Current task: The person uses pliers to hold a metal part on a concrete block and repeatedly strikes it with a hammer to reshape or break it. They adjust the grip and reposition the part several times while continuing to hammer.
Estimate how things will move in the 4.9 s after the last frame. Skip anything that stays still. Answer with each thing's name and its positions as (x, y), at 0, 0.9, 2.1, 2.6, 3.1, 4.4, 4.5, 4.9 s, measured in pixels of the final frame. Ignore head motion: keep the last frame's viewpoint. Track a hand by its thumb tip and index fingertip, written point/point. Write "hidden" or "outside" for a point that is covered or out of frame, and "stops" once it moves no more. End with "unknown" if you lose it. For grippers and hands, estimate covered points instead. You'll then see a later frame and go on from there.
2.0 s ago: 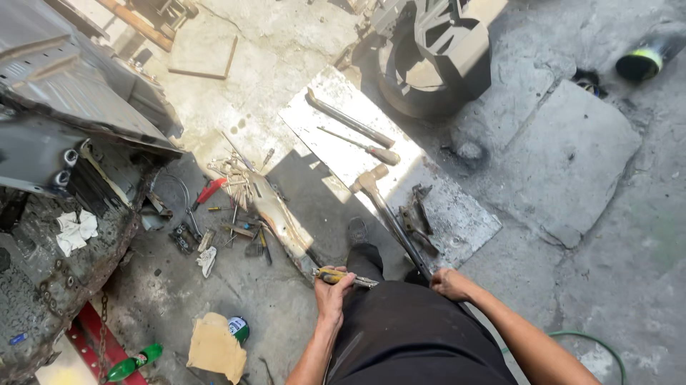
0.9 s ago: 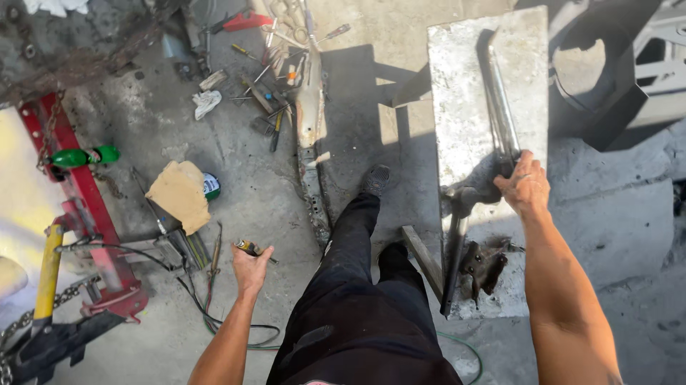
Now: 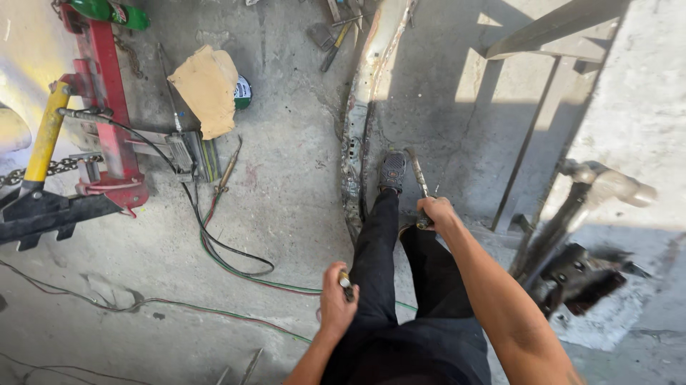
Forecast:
yellow-handled locking pliers: (345, 283) (370, 264) (484, 313) (498, 330) (484, 328) (504, 335) (500, 331) (477, 316)
steel pry bar and screwdriver: (420, 187) (438, 79) stops
left hand: (354, 286)/(343, 265) (389, 275)/(374, 252) (505, 315)/(502, 319) (508, 363)/(511, 341) (491, 367)/(496, 340) outside/(524, 325) outside/(527, 327) (479, 347)/(479, 291)
right hand: (413, 197)/(415, 201) (393, 246)/(379, 261) (553, 347)/(548, 326) (516, 350)/(510, 321) (489, 340)/(488, 316) (517, 331)/(508, 313) (517, 328)/(508, 311) (590, 274)/(593, 264)

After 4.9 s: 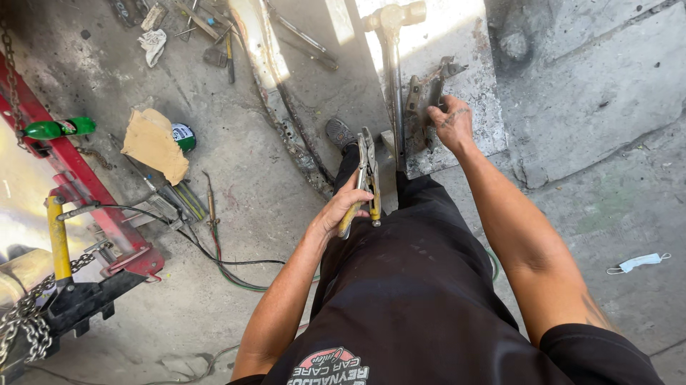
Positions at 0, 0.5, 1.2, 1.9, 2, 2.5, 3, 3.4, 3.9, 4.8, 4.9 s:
yellow-handled locking pliers: (367, 180) (386, 197) (393, 190) (388, 192) (389, 192) (384, 193) (403, 161) (445, 147) (449, 150) (440, 145) (438, 145)
rusty metal bracket: (429, 102) (461, 125) (443, 146) (432, 155) (432, 154) (421, 155) (427, 96) (466, 82) (466, 91) stops
left hand: (369, 197)/(367, 164) (397, 206)/(397, 161) (392, 213)/(395, 167) (390, 213)/(386, 189) (392, 213)/(389, 191) (391, 215)/(382, 195) (419, 166)/(416, 164) (466, 140)/(457, 149) (472, 156)/(451, 150) (458, 153)/(437, 145) (458, 155)/(435, 145)
right hand: (426, 101)/(432, 94) (472, 129)/(463, 125) (454, 146)/(446, 145) (452, 151)/(441, 142) (452, 151)/(441, 144) (455, 148)/(449, 137) (423, 205)/(413, 202) (460, 193)/(440, 201) (447, 195)/(438, 205) (428, 194)/(414, 200) (422, 194)/(411, 203)

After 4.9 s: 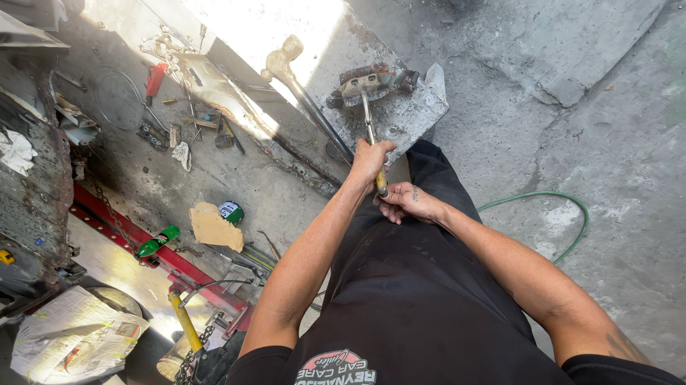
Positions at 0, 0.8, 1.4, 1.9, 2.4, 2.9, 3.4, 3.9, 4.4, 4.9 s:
yellow-handled locking pliers: (373, 141) (373, 143) (372, 144) (371, 142) (372, 143) (373, 151) (376, 154) (376, 157) (381, 151) (384, 152)
rusty metal bracket: (368, 84) (368, 86) (368, 86) (367, 85) (368, 85) (366, 90) (370, 93) (371, 99) (377, 93) (380, 93)
left hand: (395, 141)/(377, 140) (392, 144)/(381, 142) (391, 140)/(380, 141) (391, 141)/(380, 142) (391, 146)/(380, 144) (395, 144)/(381, 146) (394, 161)/(384, 159) (392, 163)/(382, 162) (398, 158)/(384, 157) (399, 157)/(388, 158)
right hand: (378, 191)/(375, 204) (376, 196)/(382, 205) (369, 197)/(376, 205) (378, 190)/(375, 201) (372, 194)/(378, 199) (378, 201)/(377, 182) (374, 210)/(377, 184) (379, 203)/(383, 184) (383, 203)/(387, 182) (413, 179)/(414, 170)

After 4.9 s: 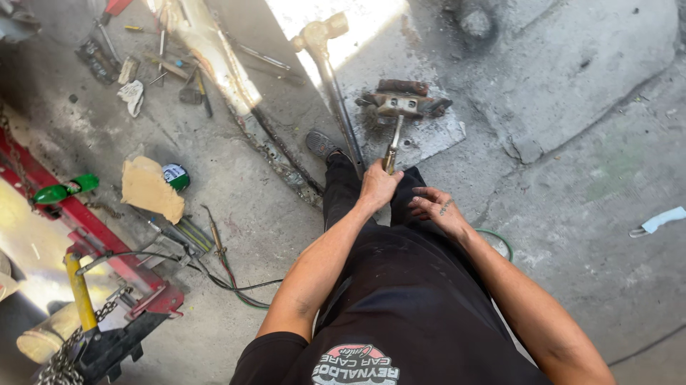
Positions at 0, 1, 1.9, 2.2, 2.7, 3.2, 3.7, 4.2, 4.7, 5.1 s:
ball-peen hammer: (332, 94) (332, 94) (332, 89) (361, 85) (282, 98) (282, 98) (363, 91) (382, 82) (392, 89) (385, 84)
yellow-handled locking pliers: (389, 160) (333, 187) (285, 202) (275, 193) (294, 173) (305, 174) (319, 183) (341, 189) (344, 184) (337, 181)
rusty metal bracket: (403, 102) (327, 129) (288, 154) (280, 139) (302, 120) (328, 136) (360, 153) (376, 150) (375, 141) (368, 148)
left hand: (403, 170)/(390, 168) (356, 205)/(348, 188) (295, 215)/(285, 203) (286, 207)/(285, 201) (307, 184)/(303, 179) (304, 187)/(292, 167) (306, 191)/(309, 182) (335, 199)/(331, 190) (344, 201)/(331, 189) (342, 187)/(329, 180)
right hand: (412, 195)/(411, 186) (430, 182)/(424, 175) (342, 150)/(357, 120) (403, 135)/(407, 124) (314, 374)/(329, 357) (353, 328)/(356, 325) (403, 133)/(402, 102) (427, 113)/(434, 99) (447, 150)/(450, 124) (443, 160)/(448, 138)

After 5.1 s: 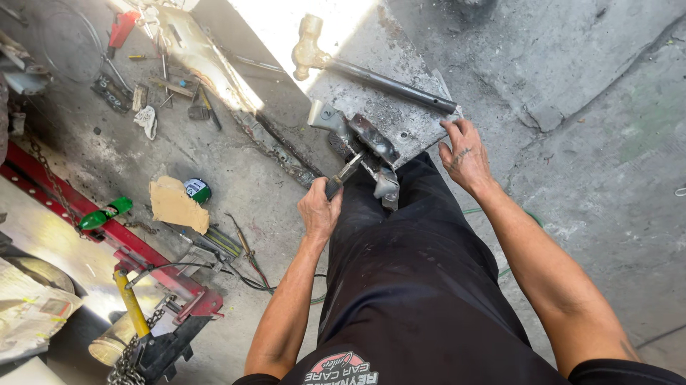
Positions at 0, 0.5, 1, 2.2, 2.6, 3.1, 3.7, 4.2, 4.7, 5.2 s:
ball-peen hammer: (370, 77) (370, 77) (370, 77) (370, 77) (370, 77) (370, 77) (367, 74) (396, 75) (499, 130) (435, 125)
yellow-handled locking pliers: (337, 182) (329, 162) (337, 161) (341, 180) (337, 189) (334, 169) (333, 170) (337, 169) (343, 151) (341, 138)
rusty metal bracket: (362, 144) (350, 118) (353, 121) (369, 141) (365, 153) (362, 139) (362, 136) (362, 129) (376, 117) (381, 117)
left hand: (342, 186)/(328, 182) (327, 172)/(321, 167) (341, 175)/(334, 160) (346, 195)/(336, 184) (340, 204)/(331, 194) (327, 186)/(325, 171) (331, 186)/(324, 174) (337, 184)/(328, 178) (338, 169)/(333, 158) (328, 148)/(330, 143)
right hand: (442, 146)/(444, 122) (458, 158)/(455, 139) (442, 163)/(438, 146) (443, 165)/(443, 149) (437, 173)/(440, 158) (433, 180)/(437, 166) (428, 109)/(420, 85) (435, 85)/(429, 73) (522, 161)/(531, 161) (474, 153)/(495, 150)

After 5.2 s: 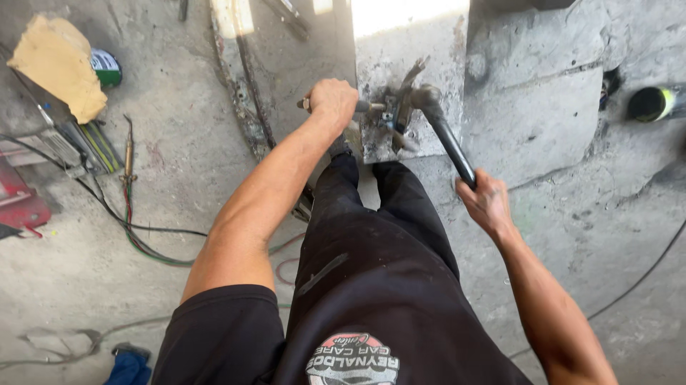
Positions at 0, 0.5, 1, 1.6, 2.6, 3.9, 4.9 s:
ball-peen hammer: (448, 141) (455, 124) (464, 110) (518, 135) (507, 112) (556, 113) (530, 120)
yellow-handled locking pliers: (354, 106) (355, 104) (359, 105) (380, 116) (411, 107) (412, 109) (401, 114)
rusty metal bracket: (401, 109) (397, 112) (406, 107) (428, 108) (456, 95) stops
left hand: (338, 107)/(339, 104) (337, 110)/(333, 107) (342, 110)/(341, 106) (363, 121)/(364, 119) (396, 115)/(393, 113) (394, 118)/(391, 114) (385, 122)/(385, 122)
right hand: (460, 181)/(474, 187) (483, 166)/(479, 167) (491, 149)/(490, 144) (513, 190)/(521, 190) (536, 140)/(538, 135) (567, 153)/(571, 152) (557, 145)/(565, 147)

